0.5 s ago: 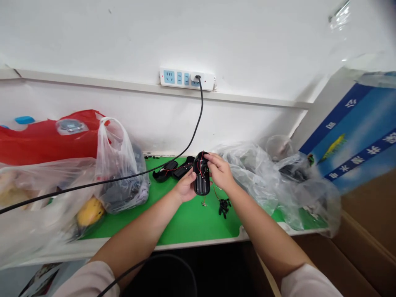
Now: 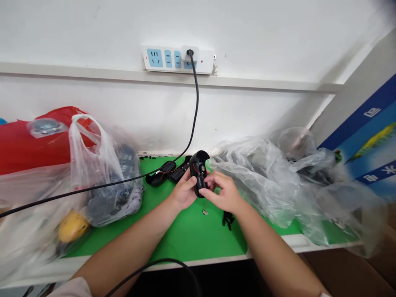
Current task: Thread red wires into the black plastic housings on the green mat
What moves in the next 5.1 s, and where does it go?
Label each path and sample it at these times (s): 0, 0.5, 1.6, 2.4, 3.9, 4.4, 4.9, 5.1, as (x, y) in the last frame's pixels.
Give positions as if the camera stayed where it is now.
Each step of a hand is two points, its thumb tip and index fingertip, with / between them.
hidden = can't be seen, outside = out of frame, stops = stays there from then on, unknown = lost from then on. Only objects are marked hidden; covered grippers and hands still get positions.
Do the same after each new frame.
black plastic housing: (199, 173) (196, 170) (215, 176) (201, 175) (197, 174) (204, 178) stops
left hand: (196, 177)/(200, 168) (189, 167)/(202, 167) (213, 191)/(210, 168) (196, 171)/(204, 169) (192, 167)/(201, 169) (204, 187)/(204, 167) (205, 187)/(207, 170) (204, 185)/(205, 172)
right hand: (204, 189)/(205, 185) (217, 172)/(217, 167) (215, 181)/(212, 174) (215, 175)/(213, 172) (213, 172)/(211, 172) (209, 180)/(204, 176) (207, 182)/(203, 184) (207, 182)/(202, 184)

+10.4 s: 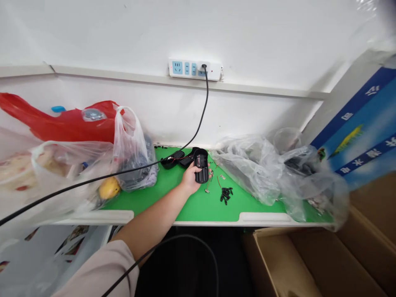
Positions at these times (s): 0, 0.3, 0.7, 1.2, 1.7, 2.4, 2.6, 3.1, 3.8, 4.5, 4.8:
thin red wire with metal contact: hidden hidden (209, 177) (218, 179) (225, 172) (233, 172) (232, 171) (228, 170) (227, 171) (228, 173) (231, 183)
left hand: (201, 170)/(202, 160) (200, 166)/(201, 157) (197, 162)/(197, 155) (203, 164)/(194, 151) (208, 169)/(207, 163) (209, 172)/(210, 165) (209, 172)/(207, 161) (210, 174)/(206, 164) (210, 174)/(208, 164) (208, 172)/(202, 161) (209, 172)/(200, 156)

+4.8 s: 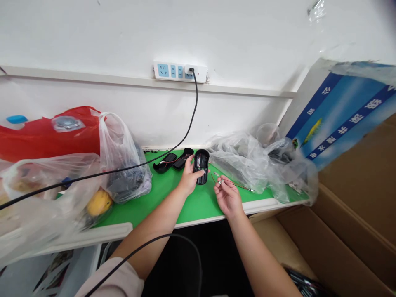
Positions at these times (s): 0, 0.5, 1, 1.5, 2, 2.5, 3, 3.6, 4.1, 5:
black plastic housing: (201, 167) (203, 168) (204, 168) (203, 168) (197, 163) (186, 160) (187, 160) (189, 159) (191, 160) (197, 162)
thin red wire with metal contact: (228, 179) (222, 180) (226, 166) (225, 165) (214, 175) (244, 174) hidden hidden hidden hidden
clear plastic bag of small parts: (239, 162) (239, 162) (239, 162) (239, 162) (239, 162) (239, 162) (241, 154) (232, 155) stops
left hand: (206, 171)/(195, 157) (208, 174)/(199, 157) (208, 173)/(200, 157) (208, 173)/(199, 157) (197, 162)/(190, 154) (188, 160)/(178, 152) (189, 161)/(180, 152) (191, 159)/(185, 151) (192, 161)/(189, 152) (200, 169)/(191, 152)
right hand: (221, 184)/(223, 177) (222, 183)/(224, 178) (222, 183)/(224, 179) (222, 183)/(224, 178) (217, 181)/(218, 179) (243, 183)/(238, 180) (266, 183)/(258, 181) (244, 180)/(239, 172) (239, 183)/(233, 174) (245, 189)/(241, 183)

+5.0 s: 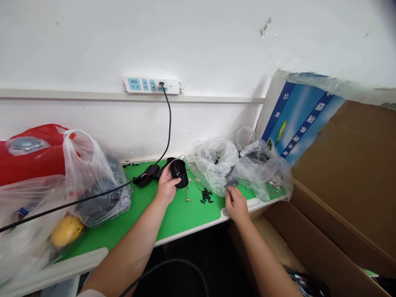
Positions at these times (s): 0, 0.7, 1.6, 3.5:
black plastic housing: (179, 173) (177, 172) (156, 168) (181, 188)
left hand: (181, 179)/(173, 163) (178, 177)/(170, 164) (158, 170)/(154, 164) (182, 175)/(179, 172)
right hand: (228, 194)/(224, 189) (228, 196)/(224, 189) (233, 199)/(230, 191) (144, 165)/(144, 165)

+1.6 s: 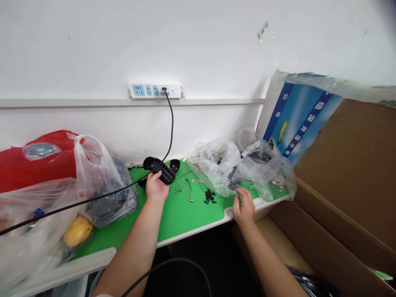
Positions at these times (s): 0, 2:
black plastic housing: (160, 170) (184, 190)
left hand: (162, 173)/(158, 167) (185, 177)/(183, 174)
right hand: (236, 199)/(233, 192) (148, 168)/(148, 168)

